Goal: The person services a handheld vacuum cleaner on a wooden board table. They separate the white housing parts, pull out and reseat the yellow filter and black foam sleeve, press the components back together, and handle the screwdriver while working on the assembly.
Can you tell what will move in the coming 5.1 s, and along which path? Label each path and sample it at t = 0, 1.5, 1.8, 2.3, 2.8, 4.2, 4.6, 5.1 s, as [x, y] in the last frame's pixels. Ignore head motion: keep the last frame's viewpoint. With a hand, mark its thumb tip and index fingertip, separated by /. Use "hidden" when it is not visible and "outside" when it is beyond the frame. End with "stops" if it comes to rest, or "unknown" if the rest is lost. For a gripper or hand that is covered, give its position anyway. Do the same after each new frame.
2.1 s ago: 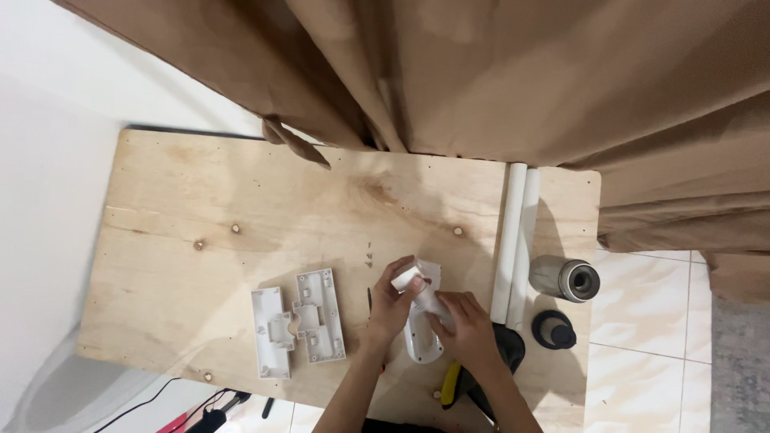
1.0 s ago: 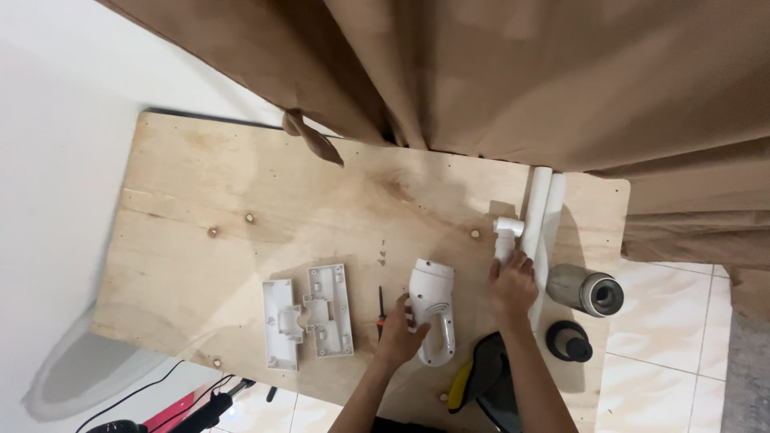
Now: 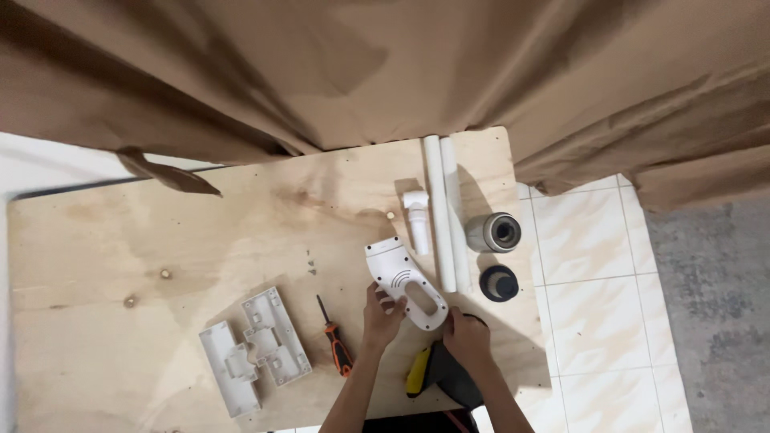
white nozzle cover with round notch: [231, 368] [231, 368] [238, 374] [242, 372] [242, 366] [295, 354] [314, 337] [331, 326]
white base plate with rectangular opening: [276, 337] [276, 337] [281, 344] [278, 344] [319, 322] [342, 349] stops
yellow and dark gray cloth: [443, 372] [443, 372] [443, 372] [443, 372] [443, 372] [467, 361] [465, 354] [358, 330]
left hand: [409, 287]/[382, 267] [276, 348]/[269, 336] [251, 379]/[238, 371] [256, 377]/[231, 367] [238, 362]/[232, 354] [298, 347]/[288, 341] [324, 332]/[313, 326] [346, 329]/[338, 314]
right hand: [444, 312]/[447, 307] [340, 349]/[347, 342] [323, 356]/[328, 339] [330, 349]/[324, 331] [372, 326]/[370, 310] [420, 330]/[434, 324] [441, 335]/[442, 315] [409, 337]/[409, 321]

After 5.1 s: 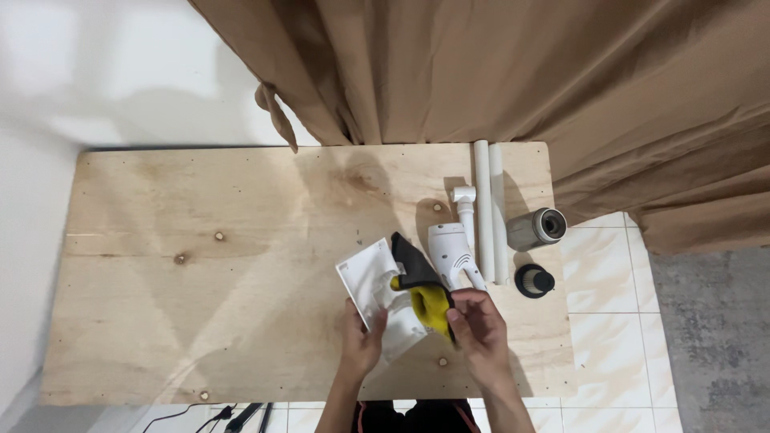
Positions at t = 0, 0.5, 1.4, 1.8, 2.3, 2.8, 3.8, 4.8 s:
white nozzle cover with round notch: [378, 296] [381, 314] [345, 327] [326, 336] [318, 354] [305, 347] [328, 325] [348, 307]
yellow and dark gray cloth: [421, 286] [436, 302] [369, 303] [333, 318] [307, 329] [297, 326] [343, 306] [383, 293]
left hand: [383, 308]/[375, 293] [389, 321]/[386, 301] [336, 354]/[370, 326] [317, 354]/[351, 328] [324, 361]/[342, 339] [315, 356]/[317, 321] [339, 333]/[336, 302] [345, 321]/[352, 286]
right hand: [451, 314]/[453, 298] [470, 286]/[452, 272] [353, 354]/[343, 319] [328, 358]/[319, 323] [310, 366]/[303, 325] [303, 373]/[296, 334] [334, 367]/[325, 327] [373, 348]/[354, 311]

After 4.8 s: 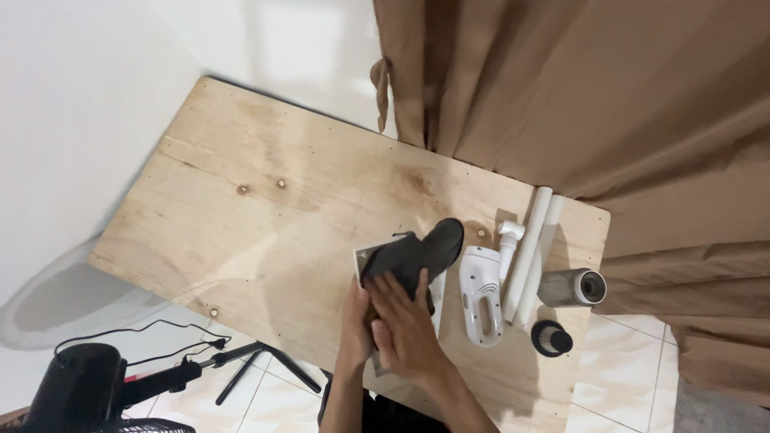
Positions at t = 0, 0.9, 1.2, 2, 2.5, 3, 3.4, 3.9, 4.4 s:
white nozzle cover with round notch: [366, 277] [389, 295] [386, 293] [381, 286] [357, 275] [362, 286] [354, 284] [347, 283] [336, 291]
yellow and dark gray cloth: [409, 263] [428, 274] [435, 272] [428, 273] [410, 265] [407, 273] [408, 276] [404, 288] [386, 290]
left hand: [359, 287]/[375, 262] [381, 298]/[394, 268] [379, 294]/[392, 264] [368, 286]/[391, 260] [341, 279]/[374, 251] [348, 290]/[375, 263] [337, 295]/[376, 268] [325, 292]/[358, 266] [314, 295]/[356, 274]
right hand: [375, 319]/[371, 281] [401, 323]/[398, 286] [400, 322]/[397, 282] [393, 321]/[393, 280] [366, 326]/[365, 285] [363, 325]/[367, 284] [354, 343]/[360, 296] [341, 349]/[351, 303] [330, 340]/[339, 297]

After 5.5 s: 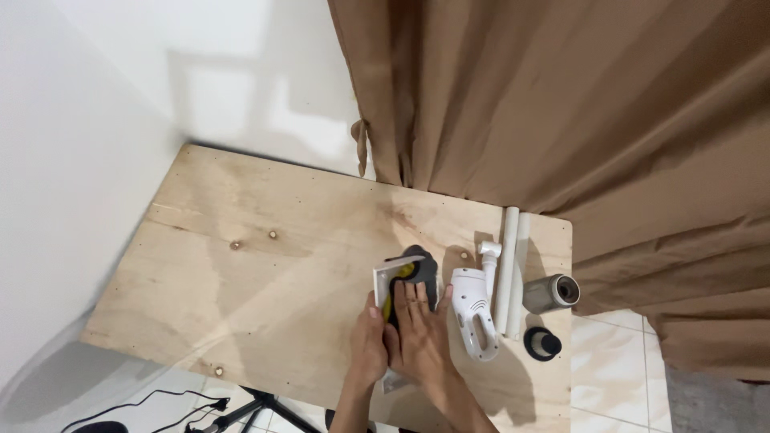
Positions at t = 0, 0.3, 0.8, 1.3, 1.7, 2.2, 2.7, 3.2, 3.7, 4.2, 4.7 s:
white nozzle cover with round notch: [384, 301] [377, 304] [370, 304] [361, 334] [333, 355] [311, 374] [306, 381] [306, 382] [301, 381] [311, 363] [310, 371]
yellow and dark gray cloth: [413, 279] [429, 280] [397, 284] [392, 295] [360, 306] [328, 326] [325, 340] [332, 334] [319, 343] [345, 329] [350, 336]
left hand: [370, 307]/[389, 290] [368, 307]/[385, 282] [359, 306]/[372, 287] [351, 333]/[359, 316] [322, 358]/[329, 336] [298, 373]/[306, 348] [279, 378]/[290, 352] [283, 383]/[297, 352] [265, 386]/[288, 351] [305, 376]/[314, 347] [281, 393]/[316, 341]
right hand: [387, 324]/[402, 284] [386, 326]/[384, 292] [380, 334]/[389, 292] [380, 338]/[385, 298] [361, 350]/[348, 320] [331, 374]/[320, 336] [341, 372]/[325, 360] [340, 370]/[321, 356] [338, 363]/[316, 353] [337, 370]/[326, 353] [326, 404]/[315, 378]

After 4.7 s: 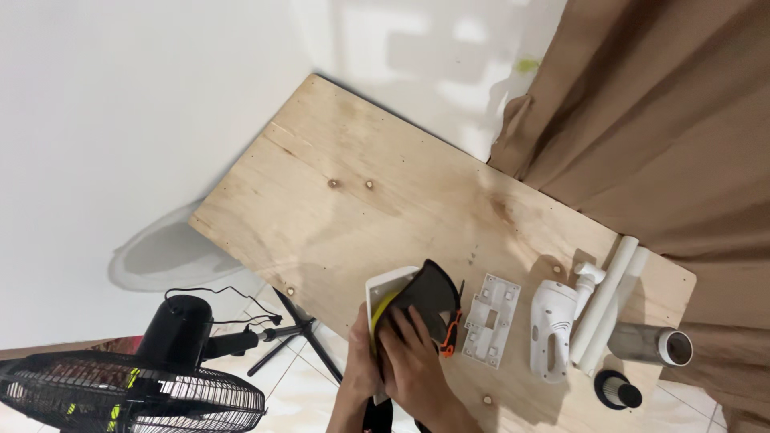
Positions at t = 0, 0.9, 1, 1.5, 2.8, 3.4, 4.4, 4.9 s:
white nozzle cover with round notch: [378, 319] [379, 322] [381, 321] [393, 317] [368, 317] [380, 303] [353, 303] [368, 312]
yellow and dark gray cloth: [421, 302] [416, 286] [421, 287] [440, 290] [401, 309] [422, 326] [410, 328] [415, 340]
left hand: [351, 329]/[387, 294] [364, 332]/[385, 296] [367, 329]/[389, 295] [375, 320]/[403, 292] [344, 290]/[368, 273] [354, 298]/[365, 275] [321, 306]/[339, 285] [325, 310]/[360, 285]
right hand: [381, 353]/[379, 326] [388, 336]/[398, 298] [387, 338]/[396, 301] [396, 331]/[409, 293] [417, 374]/[403, 353] [409, 362]/[402, 338] [406, 366]/[410, 337] [416, 343]/[416, 324]

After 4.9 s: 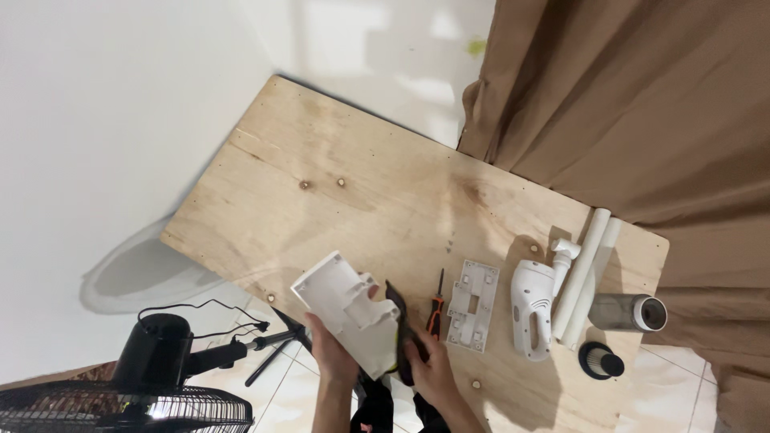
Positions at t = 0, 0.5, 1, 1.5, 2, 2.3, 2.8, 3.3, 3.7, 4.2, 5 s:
white nozzle cover with round notch: [350, 313] [352, 308] [361, 305] [345, 309] [347, 308] [377, 317] [389, 320] [402, 311] [413, 312] [405, 310] [386, 309]
yellow and dark gray cloth: [402, 334] [417, 325] [391, 312] [392, 327] [405, 348] [427, 318] [418, 339] [419, 337] [436, 323] [418, 338] [411, 325]
left hand: [306, 315]/[341, 285] [321, 329]/[364, 290] [355, 351]/[371, 289] [335, 354]/[359, 290] [326, 334]/[366, 292] [350, 325]/[375, 316] [369, 324]/[386, 321] [385, 328]/[396, 328] [400, 334]/[406, 321] [385, 328]/[396, 330] [368, 320]/[383, 321]
right hand: [403, 338]/[401, 319] [429, 333]/[428, 313] [383, 359]/[379, 327] [384, 368]/[372, 344] [399, 358]/[415, 321] [425, 326]/[419, 307] [423, 331]/[418, 316] [417, 331]/[417, 310] [431, 332]/[438, 312] [418, 338]/[416, 310] [399, 348]/[388, 329]

